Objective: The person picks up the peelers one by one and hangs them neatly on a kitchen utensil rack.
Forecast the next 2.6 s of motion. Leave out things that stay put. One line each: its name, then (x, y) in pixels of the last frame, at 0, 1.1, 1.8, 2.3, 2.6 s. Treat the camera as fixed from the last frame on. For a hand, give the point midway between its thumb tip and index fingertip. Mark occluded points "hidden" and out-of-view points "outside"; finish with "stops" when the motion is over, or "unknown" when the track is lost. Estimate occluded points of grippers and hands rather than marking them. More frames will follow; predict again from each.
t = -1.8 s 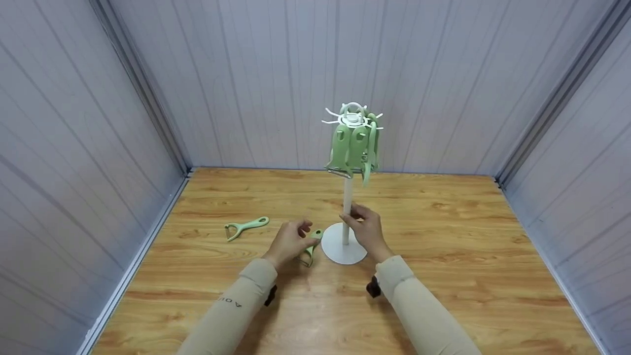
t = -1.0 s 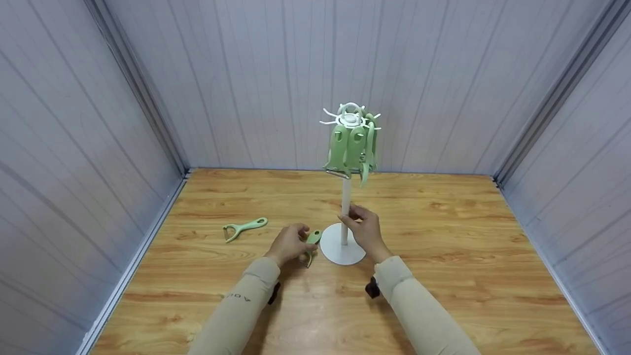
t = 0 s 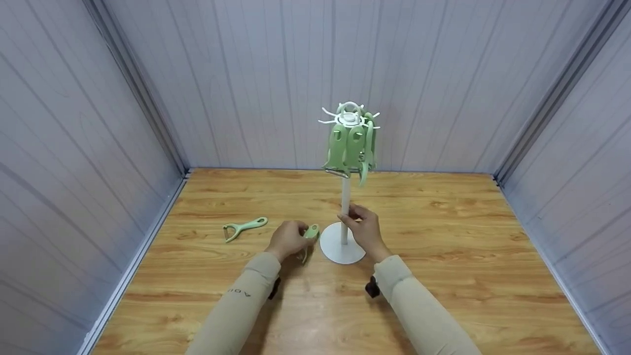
light green peeler: (309, 239) (298, 209) (294, 187) (299, 171) (303, 157)
left hand: (310, 234) (299, 203) (295, 182) (299, 166) (303, 153)

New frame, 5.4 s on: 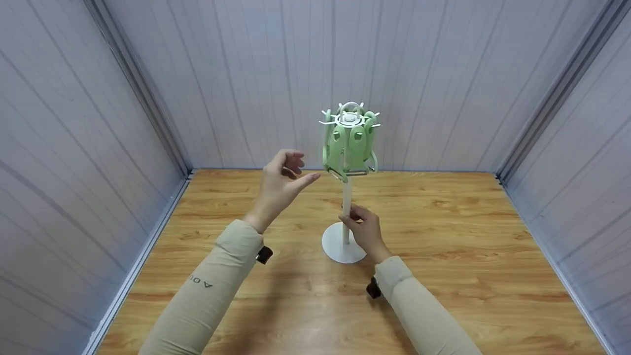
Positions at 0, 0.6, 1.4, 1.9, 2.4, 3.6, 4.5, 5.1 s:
pale green peeler: hidden (258, 224) (258, 224) (258, 224) (258, 224) (248, 227) (249, 234) (255, 227)
left hand: (309, 165) (286, 180) (269, 196) (257, 207) (246, 213) (242, 227) (242, 233) (253, 230)

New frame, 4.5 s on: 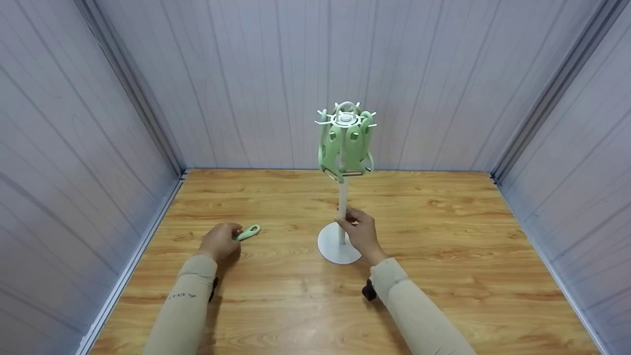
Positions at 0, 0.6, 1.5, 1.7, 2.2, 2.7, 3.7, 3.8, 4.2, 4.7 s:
pale green peeler: (244, 235) (250, 228) (261, 209) (266, 206) (274, 198) (281, 186) (293, 151) (294, 148) (301, 140) (314, 139)
left hand: (237, 234) (247, 231) (260, 211) (264, 208) (272, 200) (279, 188) (290, 154) (292, 151) (297, 144) (311, 142)

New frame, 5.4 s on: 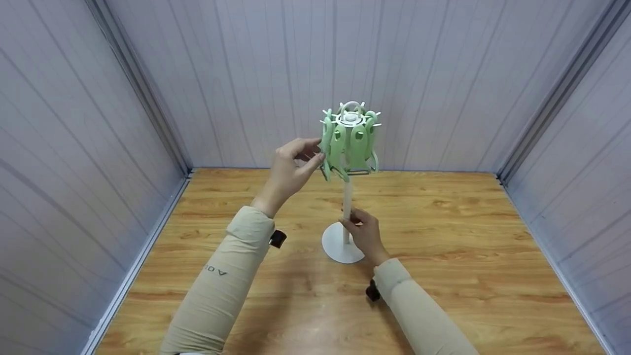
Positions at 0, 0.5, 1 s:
left hand: (320, 147) (307, 163) (302, 188)

